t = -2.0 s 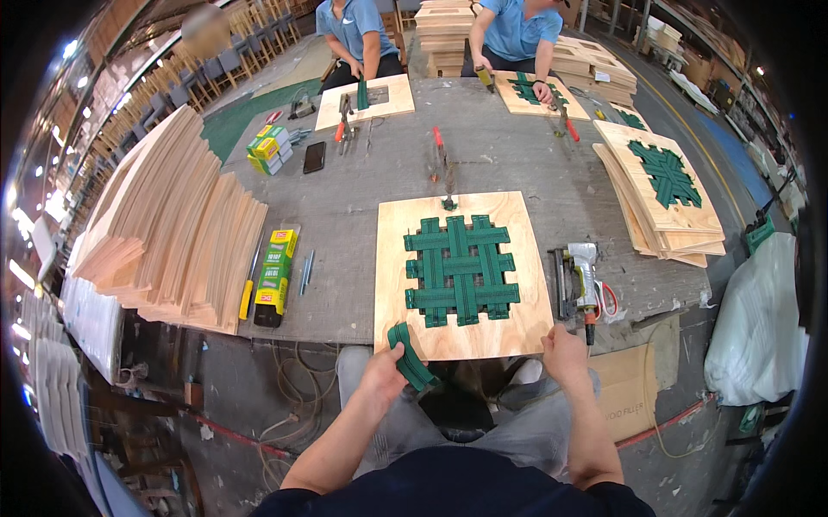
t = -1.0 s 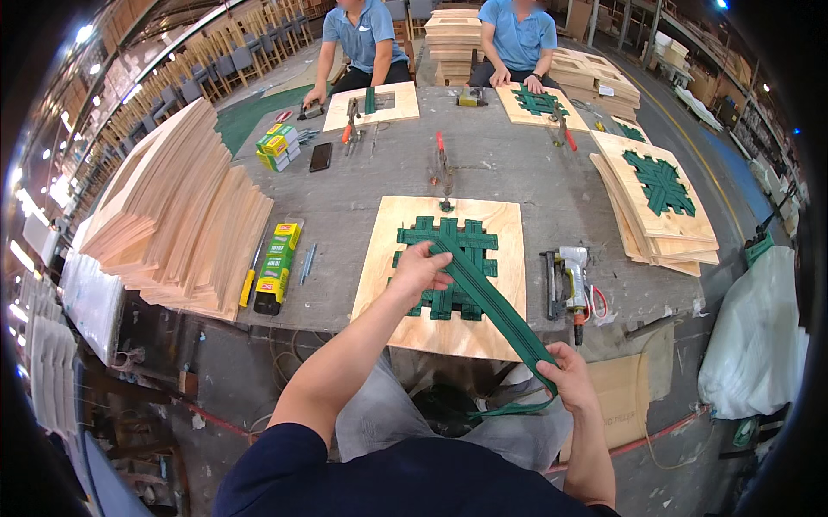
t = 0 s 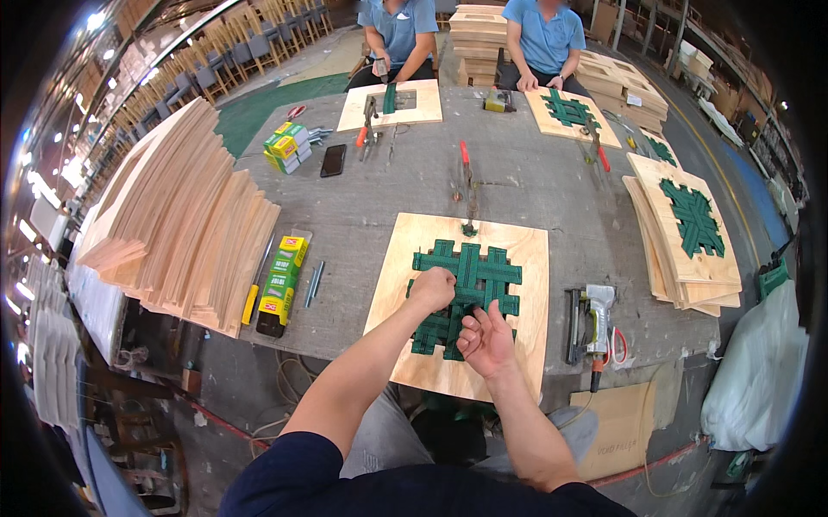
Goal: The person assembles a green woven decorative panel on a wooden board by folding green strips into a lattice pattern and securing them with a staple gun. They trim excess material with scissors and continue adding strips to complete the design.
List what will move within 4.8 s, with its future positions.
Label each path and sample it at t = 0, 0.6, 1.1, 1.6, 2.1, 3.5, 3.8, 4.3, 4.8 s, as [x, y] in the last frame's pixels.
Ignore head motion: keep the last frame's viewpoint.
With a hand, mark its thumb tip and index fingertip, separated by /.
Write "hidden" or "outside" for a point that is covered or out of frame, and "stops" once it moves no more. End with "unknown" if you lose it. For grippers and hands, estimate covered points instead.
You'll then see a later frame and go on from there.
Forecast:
long green webbing strap: [471, 308] [463, 301] [483, 334] [491, 324] [525, 355] [509, 347] [500, 347] [513, 366] [515, 366]
left hand: [452, 282]/[453, 281] [457, 281]/[458, 283] [472, 315]/[463, 297] [476, 310]/[471, 306] [455, 283]/[455, 283] [449, 269]/[444, 273] [444, 256]/[442, 259] [454, 278]/[460, 254] [448, 261]/[445, 243]
right hand: [498, 299]/[477, 311] [472, 299]/[462, 308] [486, 339]/[485, 332] [506, 345]/[504, 333] [476, 312]/[473, 314] [532, 378]/[547, 363] [523, 380]/[540, 379] [539, 403]/[548, 401] [539, 398]/[545, 400]

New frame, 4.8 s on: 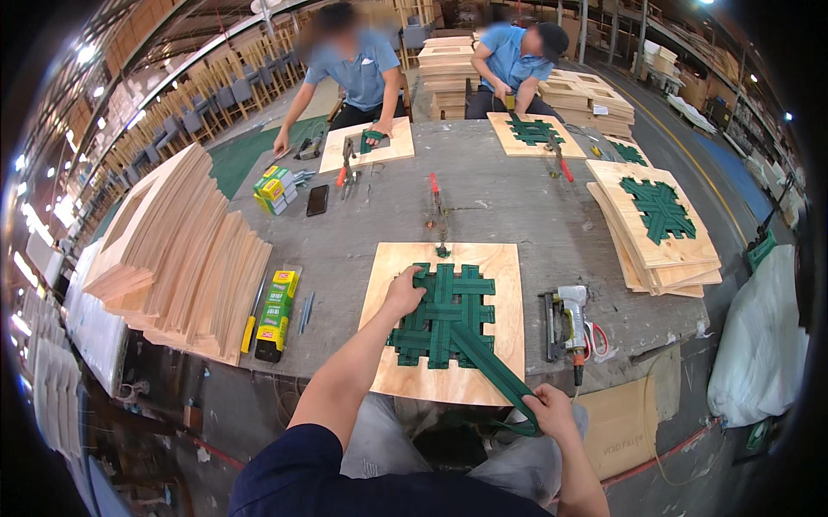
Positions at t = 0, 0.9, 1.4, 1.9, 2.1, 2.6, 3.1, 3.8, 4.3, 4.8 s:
long green webbing strap: [497, 371] [489, 358] [486, 357] [491, 359] [489, 359] [489, 360] [496, 359] [489, 359] stops
silver pneumatic staple gun: [568, 324] [568, 324] [568, 324] [568, 324] [568, 324] [568, 324] [568, 324] [567, 279] [437, 269] [434, 271]
left hand: [423, 283]/[419, 267] [423, 277]/[425, 280] [415, 282]/[415, 283] [408, 278]/[407, 280] [401, 274]/[400, 277] [421, 295]/[413, 276] stops
right hand: [525, 397]/[531, 399] [441, 279]/[440, 273] [429, 280]/[426, 274] [420, 269]/[419, 269] [413, 267]/[414, 266] [416, 263]/[418, 259] [589, 324]/[598, 324] [560, 273]/[568, 264] [416, 262]/[423, 259] [412, 267]/[421, 264]

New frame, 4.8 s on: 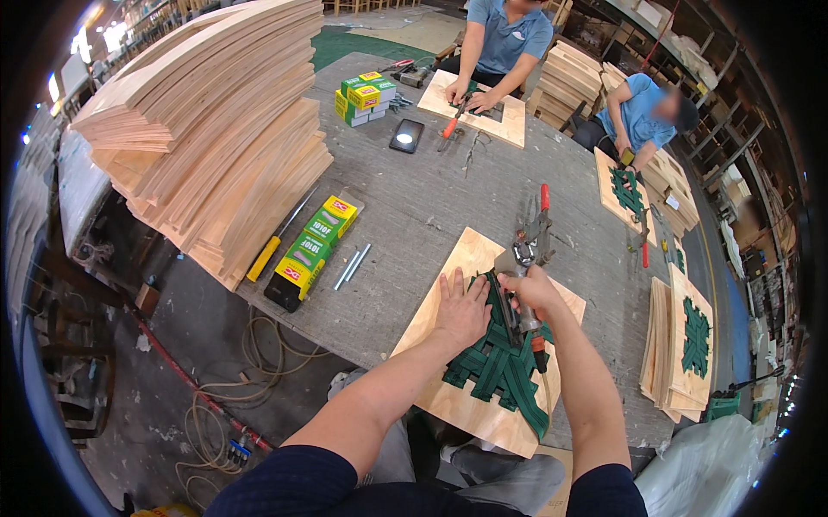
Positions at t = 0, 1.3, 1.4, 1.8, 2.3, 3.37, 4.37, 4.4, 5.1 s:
long green webbing strap: [525, 399] [526, 400] [525, 400] [527, 400] [527, 404] [511, 396] [478, 418] [480, 420] [477, 400]
silver pneumatic staple gun: [520, 295] [517, 302] [516, 301] [526, 301] [606, 383] [598, 390] stops
left hand: [488, 306]/[484, 280] [481, 300]/[480, 286] [481, 300]/[480, 286] [481, 299]/[480, 282] [485, 298]/[479, 275] [464, 391]/[466, 367] [486, 447]/[485, 462] [486, 448]/[484, 465] [459, 438]/[493, 412]
right hand: [499, 277]/[505, 277] [494, 284]/[502, 285] [495, 284]/[504, 284] [503, 282]/[509, 281] [612, 351]/[607, 358] [510, 426]/[522, 426] [496, 452]/[486, 456] [505, 442]/[492, 446] [476, 397]/[466, 406]

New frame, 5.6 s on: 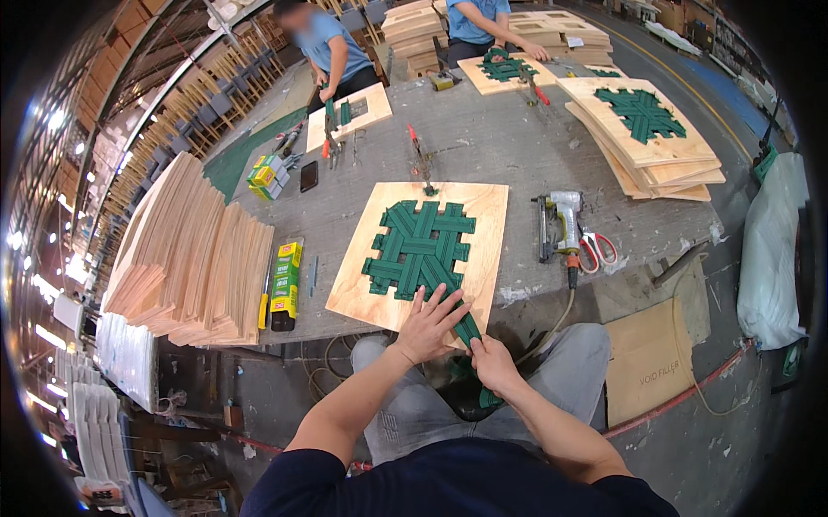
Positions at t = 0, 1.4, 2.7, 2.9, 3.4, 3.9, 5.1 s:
long green webbing strap: [466, 326] [463, 321] [472, 320] [471, 322] [481, 319] [484, 321] [461, 323]
silver pneumatic staple gun: [561, 226] [561, 226] [562, 222] [559, 223] [477, 314] [471, 316] [493, 320]
left hand: [459, 348]/[469, 302] [475, 390]/[475, 375] [497, 352]/[495, 347] [499, 353]/[496, 345] [502, 350]/[503, 331] [503, 354]/[503, 337] [467, 319]/[479, 338]
right hand: [472, 339]/[470, 354] [483, 358]/[485, 363] [561, 216]/[575, 214] [553, 211]/[563, 204] [466, 308]/[471, 303] [461, 315]/[467, 302] [481, 308]/[486, 305]

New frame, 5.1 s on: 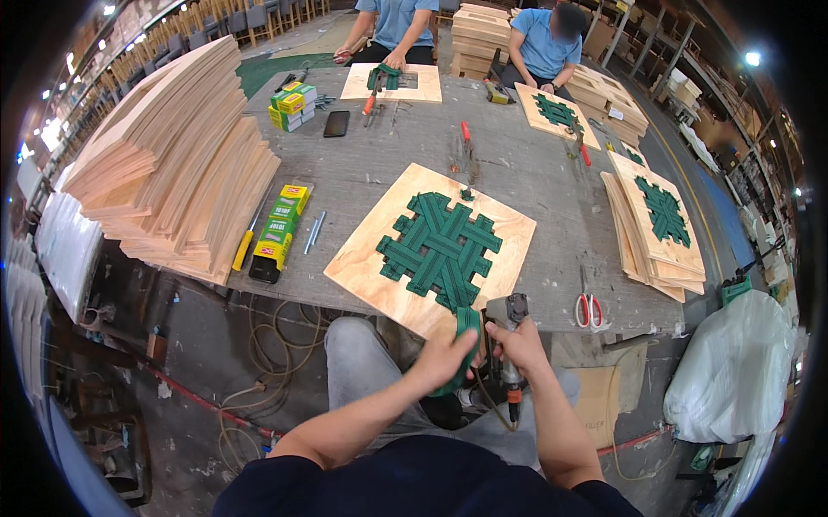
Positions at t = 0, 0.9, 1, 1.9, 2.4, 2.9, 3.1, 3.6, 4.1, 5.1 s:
long green webbing strap: [466, 332] [448, 305] [448, 308] [441, 312] [455, 292] [453, 296] [452, 296] [429, 319] [428, 319] [433, 324]
silver pneumatic staple gun: [506, 340] [491, 331] [489, 330] [478, 331] [519, 284] [507, 239] stops
red and white scissors: [586, 302] [586, 302] [586, 302] [586, 302] [586, 302] [586, 302] [586, 302] [579, 294] [547, 327] [497, 317]
left hand: [474, 331]/[477, 351] [455, 257]/[461, 268] [455, 257]/[461, 268] [451, 255]/[455, 264] [450, 303]/[440, 308] [450, 316]/[441, 316] [452, 316]/[443, 318] [449, 288]/[443, 291] [456, 265]/[459, 281] [460, 282]/[463, 296]
right hand: [489, 325]/[491, 322] [474, 321]/[478, 318] [473, 321]/[477, 319] [460, 328]/[469, 327] [506, 266]/[508, 269] [494, 233]/[508, 236] [543, 254]/[551, 250] [574, 309]/[586, 285] [535, 332]/[540, 306] [487, 323]/[487, 306]

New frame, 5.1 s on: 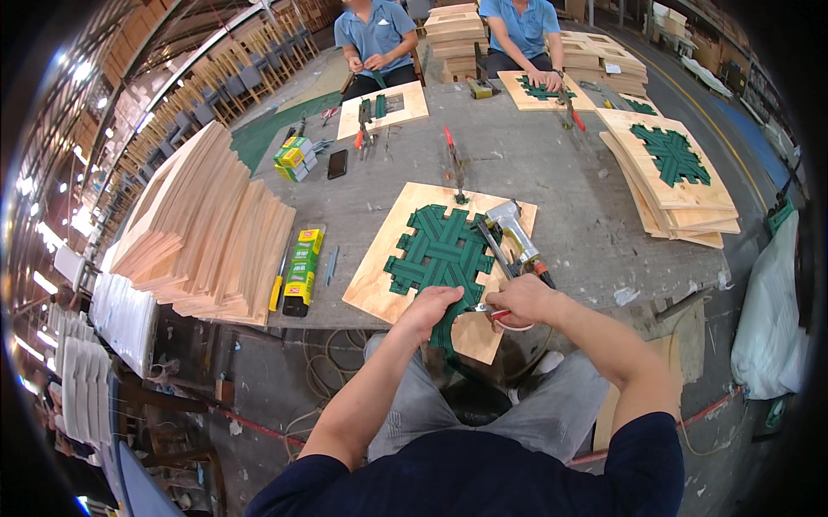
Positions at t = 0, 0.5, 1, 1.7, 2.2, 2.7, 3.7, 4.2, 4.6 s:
plywood board with green woven lattice: [440, 260] [440, 260] [453, 261] [462, 265] [493, 257] stops
long green webbing strap: [444, 330] [407, 328] [372, 300] [389, 322] [446, 350] [468, 361] [481, 309] [479, 329] [475, 334]
silver pneumatic staple gun: [508, 239] [508, 239] [513, 238] [615, 253] stops
red and white scissors: [494, 314] [598, 264] [623, 270] stops
left hand: [463, 286]/[469, 299] [400, 310]/[405, 302] [365, 286]/[356, 281] [391, 328]/[383, 314] [447, 357]/[442, 341] [473, 366]/[478, 353] [499, 246]/[499, 243] [495, 255]/[494, 251] [498, 233]/[500, 236]
right hand: [503, 321]/[501, 304] [599, 272]/[607, 257] [517, 245]/[532, 238] [577, 285]/[587, 267] [559, 278]/[564, 259] [548, 277]/[548, 274] [473, 375]/[471, 372] [492, 264]/[487, 260] [506, 254]/[488, 250]

